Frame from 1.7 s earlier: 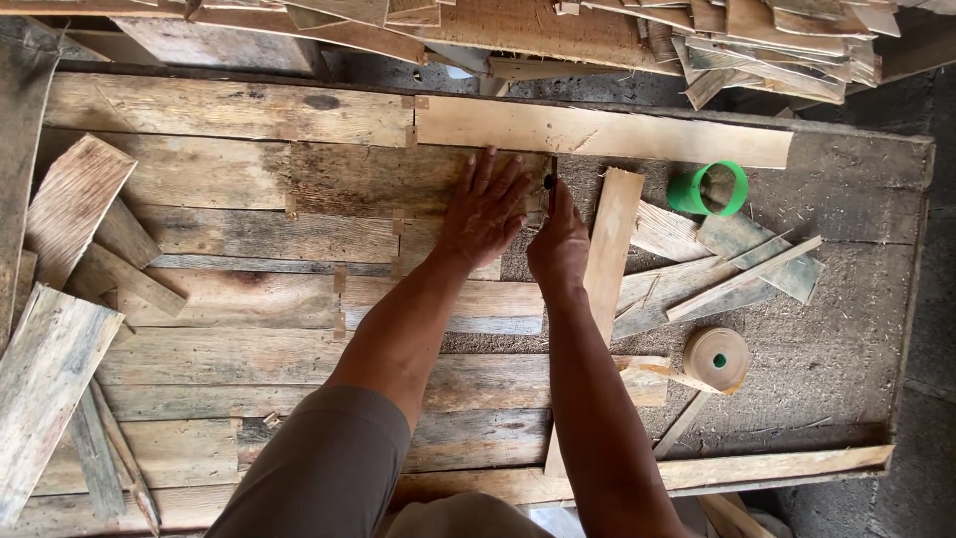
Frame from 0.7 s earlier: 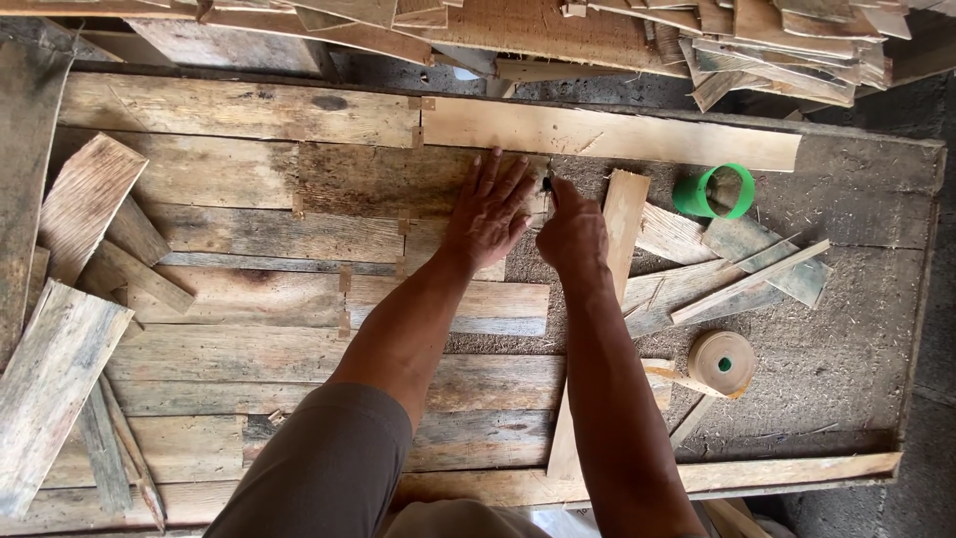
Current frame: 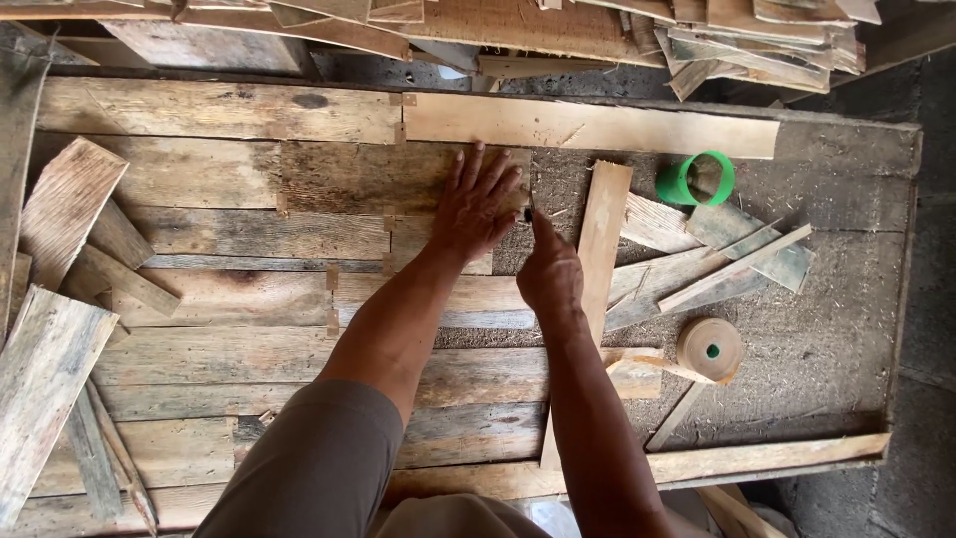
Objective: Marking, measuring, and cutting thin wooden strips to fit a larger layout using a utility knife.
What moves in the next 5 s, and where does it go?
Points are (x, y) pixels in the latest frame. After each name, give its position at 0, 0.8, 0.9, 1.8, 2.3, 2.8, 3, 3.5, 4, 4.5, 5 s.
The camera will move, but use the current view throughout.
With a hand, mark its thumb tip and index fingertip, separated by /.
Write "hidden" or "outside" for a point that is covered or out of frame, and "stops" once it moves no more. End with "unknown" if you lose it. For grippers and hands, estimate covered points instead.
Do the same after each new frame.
red utility knife: (530, 217) (530, 250) (533, 246) (531, 224) (527, 232) (535, 242) (536, 216) (525, 227) (536, 220) (523, 216) (529, 232)
right hand: (546, 250)/(535, 211) (550, 288)/(540, 246) (547, 276)/(534, 242) (538, 256)/(542, 221) (541, 269)/(535, 228) (544, 269)/(537, 240) (545, 239)/(545, 212) (542, 260)/(533, 224) (545, 245)/(543, 216) (540, 253)/(531, 214) (539, 263)/(529, 232)

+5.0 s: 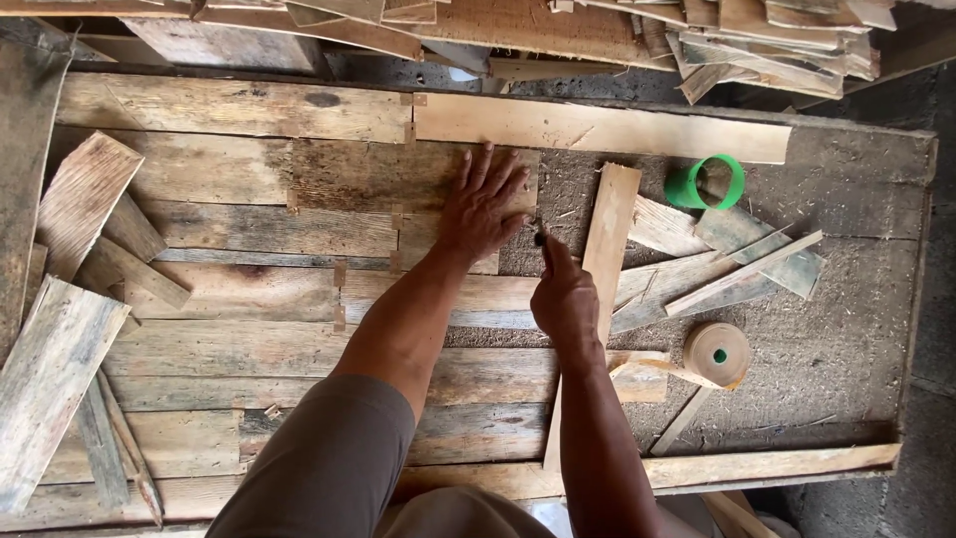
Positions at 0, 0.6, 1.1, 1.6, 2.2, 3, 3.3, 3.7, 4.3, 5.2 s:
red utility knife: (542, 241) (537, 235) (536, 231) (540, 245) (644, 255) (642, 286) stops
left hand: (530, 218)/(525, 166) (532, 220)/(526, 167) (533, 218)/(526, 166) (531, 217)/(525, 166) (529, 229)/(547, 192) (509, 216)/(517, 174) (514, 212)/(512, 166) stops
right hand: (551, 272)/(542, 240) (542, 264)/(544, 234) (551, 277)/(545, 227) (563, 283)/(542, 246) (619, 292)/(642, 244) (551, 225)/(534, 188) (560, 230)/(554, 221) (543, 211)/(545, 210) (540, 209)/(551, 212) (548, 210)/(543, 201)

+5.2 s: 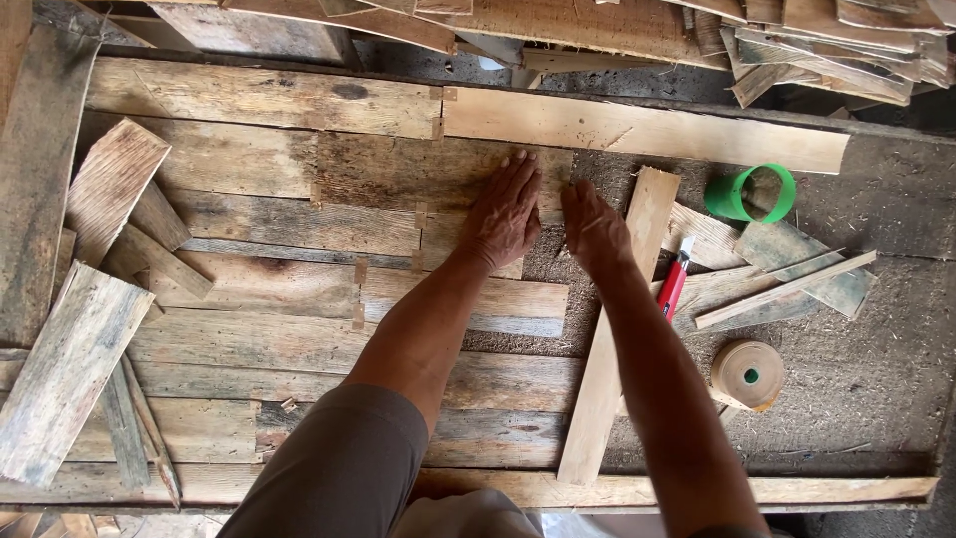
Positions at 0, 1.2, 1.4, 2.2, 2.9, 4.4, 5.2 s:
left hand: (534, 211)/(535, 165) (536, 216)/(536, 164) (536, 218)/(536, 165) (538, 209)/(539, 161) (525, 204)/(541, 167) (298, 524)/(256, 513) (305, 528)/(292, 521)
right hand: (577, 208)/(571, 198) (602, 202)/(574, 163) (596, 215)/(566, 159) (554, 254)/(590, 217) (572, 248)/(555, 232) (602, 258)/(588, 245) (631, 252)/(634, 252)

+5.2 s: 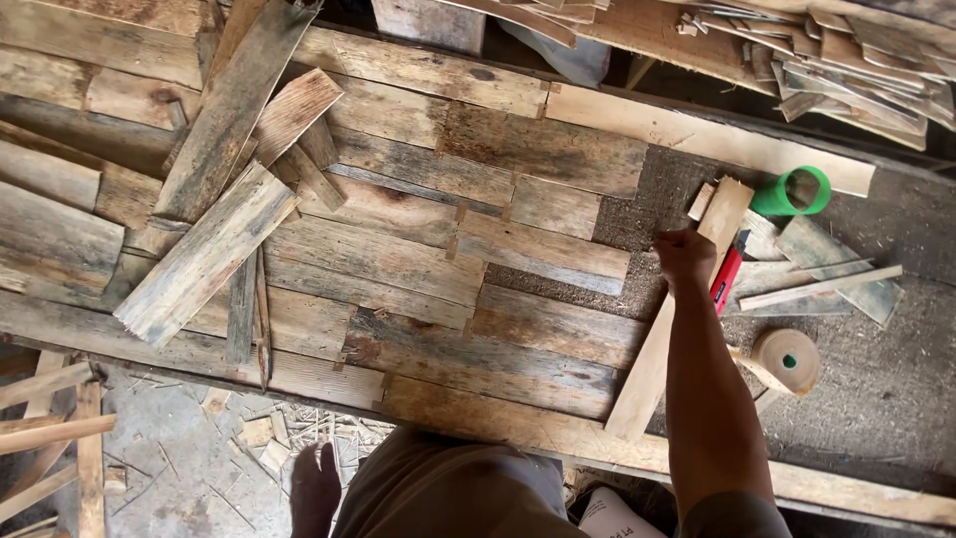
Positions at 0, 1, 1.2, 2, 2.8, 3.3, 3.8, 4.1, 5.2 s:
red utility knife: (727, 275) (727, 275) (727, 275) (727, 275) (727, 275) (727, 275) (727, 275) (727, 275) (749, 272)
long pale wooden strip: (675, 311) (675, 311) (675, 311) (690, 313) (473, 296) (276, 258) (240, 220) (237, 240) (237, 240)
left hand: (327, 446)/(315, 443) (391, 453)/(398, 458) (394, 456)/(404, 462) (404, 517)/(406, 514) (478, 414)/(474, 392) (263, 333)/(266, 329) (237, 306)/(210, 297) (281, 366)/(248, 357) (402, 499)/(362, 488)
right hand: (659, 237)/(662, 239) (671, 515)/(672, 502) (687, 516)/(687, 507) (641, 404)/(652, 402) (512, 449)/(516, 435) (544, 459)/(544, 441) (556, 446)/(556, 434) (670, 418)/(670, 407) (731, 281)/(773, 287)

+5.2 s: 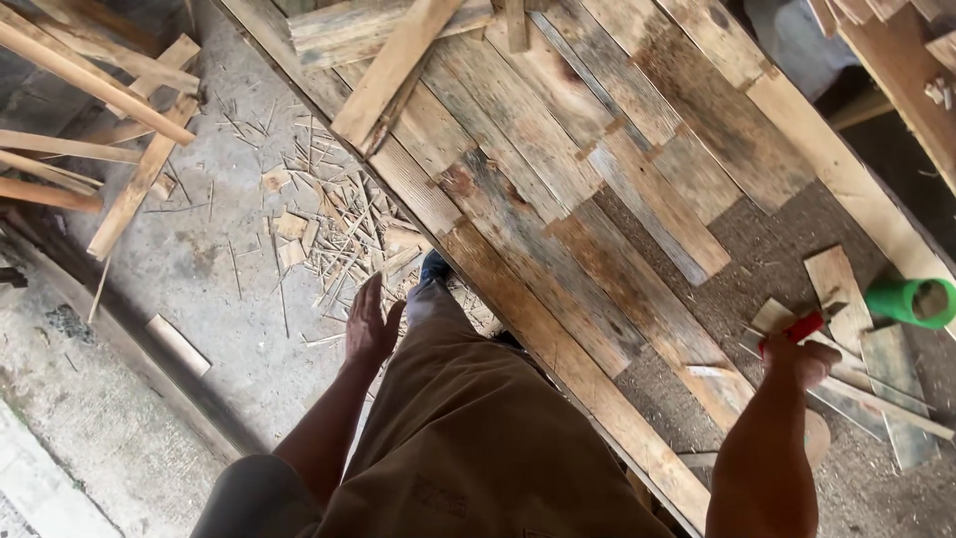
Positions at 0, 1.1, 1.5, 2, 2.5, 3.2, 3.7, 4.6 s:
red utility knife: (801, 327) (641, 352) (634, 372) (599, 351) (582, 356) (571, 277) (533, 197) (490, 177)
long pale wooden strip: (408, 45) outside outside (407, 38) stops
wide whitish-grey wooden slat: (373, 25) (391, 35) outside (369, 25) stops
pair of small brown wood offcuts: (515, 18) (515, 18) (515, 18) outside outside hidden hidden hidden
left hand: (400, 302)/(373, 273) (467, 76)/(483, 57) (425, 24)/outside (531, 35)/(500, 8) outside/(522, 1) (403, 76)/(391, 46) (412, 257)/(411, 212) (445, 263)/(441, 218)
right hand: (780, 324)/(814, 350) (624, 359)/(645, 372) (616, 380)/(639, 395) (583, 357)/(603, 370) (570, 363)/(586, 374) (551, 297)/(553, 286) (514, 205)/(512, 201) (475, 179)/(479, 178)

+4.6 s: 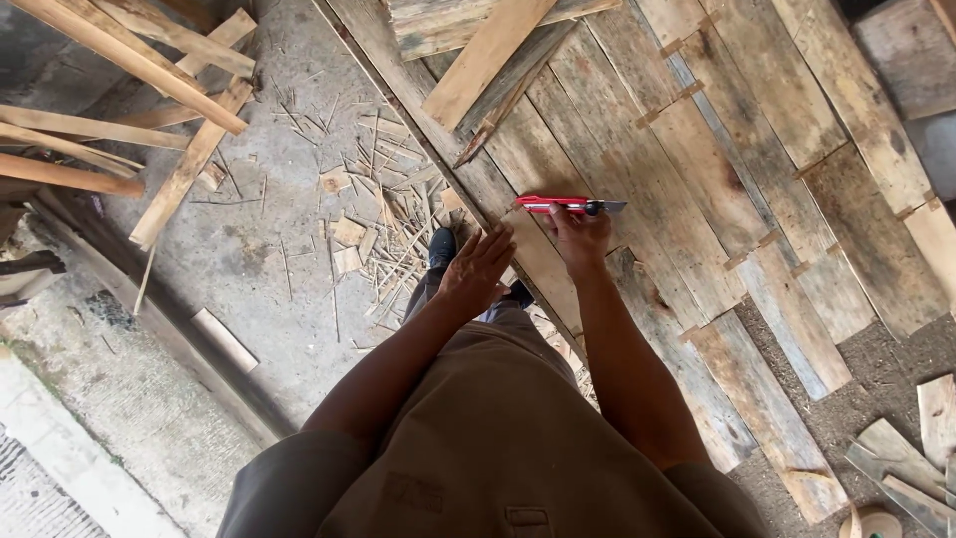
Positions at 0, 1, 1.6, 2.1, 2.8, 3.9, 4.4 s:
red utility knife: (568, 205) (553, 207) (551, 226) (665, 194) (691, 217) (721, 170) (720, 164)
left hand: (505, 292)/(514, 244) (495, 277)/(500, 222) (484, 277)/(495, 227) (441, 286)/(440, 252) (370, 327)/(370, 316) (399, 351)/(400, 342) (399, 360)/(399, 351)
right hand: (554, 206)/(557, 204) (538, 207)/(541, 209) (538, 230)/(543, 234) (649, 187)/(657, 193) (676, 214)/(681, 222) (706, 163)/(714, 165) (707, 160)/(715, 164)

